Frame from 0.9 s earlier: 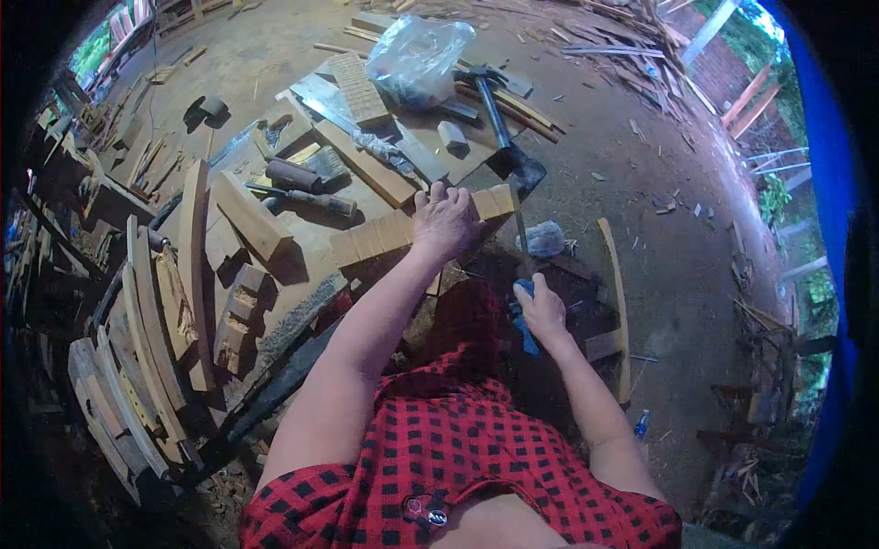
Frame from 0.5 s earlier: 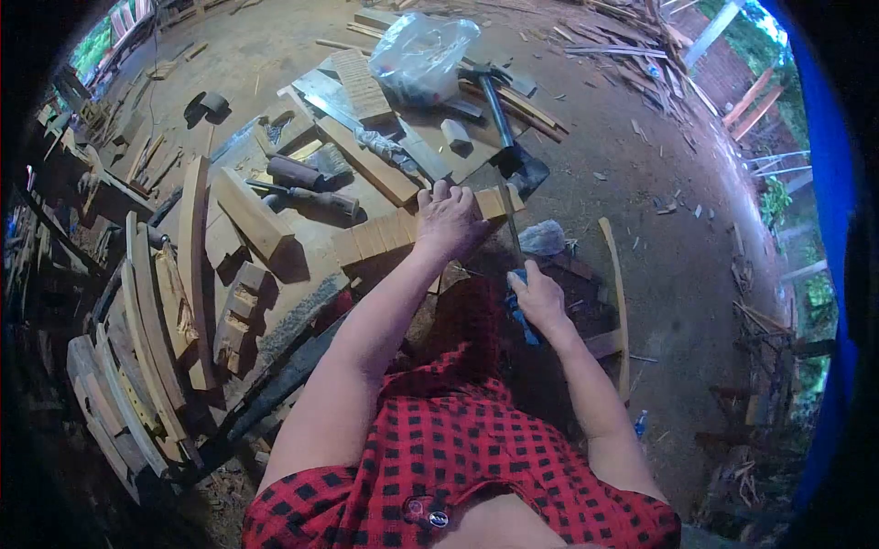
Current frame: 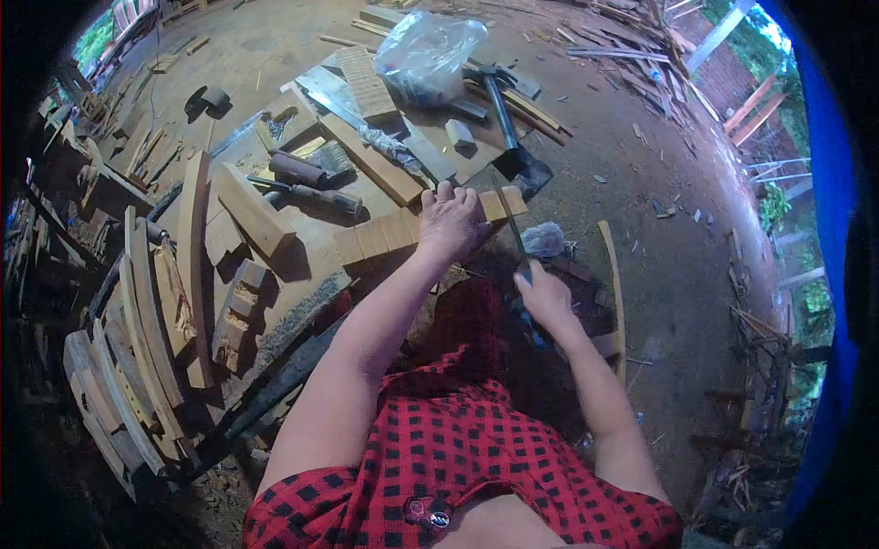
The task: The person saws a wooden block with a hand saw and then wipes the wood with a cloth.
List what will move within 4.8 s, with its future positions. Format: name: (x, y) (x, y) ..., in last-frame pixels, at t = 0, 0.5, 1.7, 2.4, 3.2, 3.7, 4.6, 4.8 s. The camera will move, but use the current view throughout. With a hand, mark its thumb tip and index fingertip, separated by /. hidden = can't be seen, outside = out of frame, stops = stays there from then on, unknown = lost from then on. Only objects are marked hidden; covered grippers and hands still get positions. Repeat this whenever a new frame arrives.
hand saw with narrow blade: (515, 231) (517, 240) (584, 237) (544, 235) (530, 218) (552, 251) (511, 223) (514, 228)
blue cloth: (525, 284) (527, 302) (564, 307) (532, 275) (525, 260) (540, 285) (521, 273) (521, 280)
left hand: (487, 227)/(470, 200) (488, 227)/(469, 199) (502, 231)/(488, 198) (533, 293)/(542, 284) (535, 262)/(539, 268) (483, 241)/(475, 209) (482, 229)/(467, 202) (482, 230)/(466, 202)
right hand: (519, 278)/(533, 274) (520, 289)/(534, 285) (567, 296)/(573, 289) (525, 280)/(544, 270) (516, 277)/(535, 248) (544, 287)/(559, 262) (521, 277)/(531, 257) (522, 288)/(530, 274)

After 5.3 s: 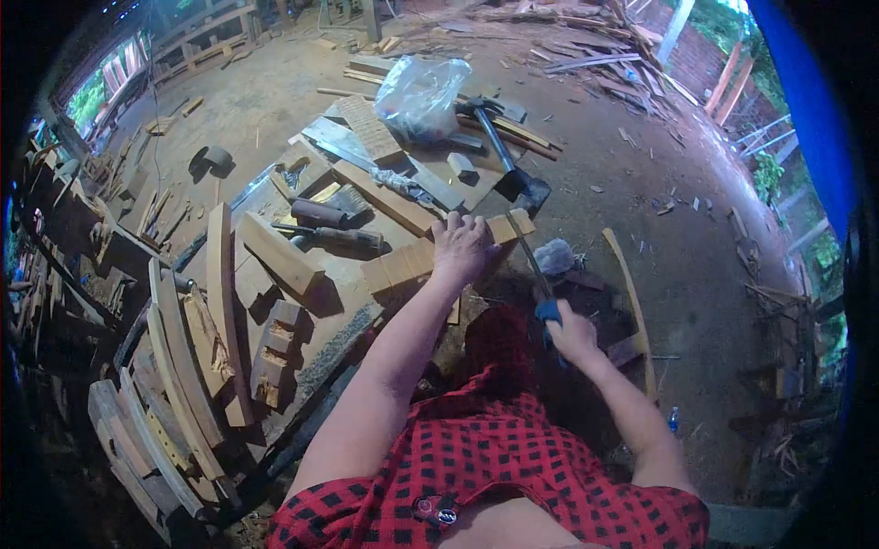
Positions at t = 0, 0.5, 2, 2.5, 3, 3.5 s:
hand saw with narrow blade: (532, 261) (527, 254) (506, 212) (506, 213) (507, 217) (510, 220)
blue cloth: (547, 313) (542, 305) (522, 256) (522, 257) (523, 263) (524, 268)
right hand: (548, 319)/(556, 306) (547, 315)/(553, 303) (526, 265)/(533, 254) (525, 264)/(533, 253) (528, 271)/(533, 260) (529, 277)/(536, 267)

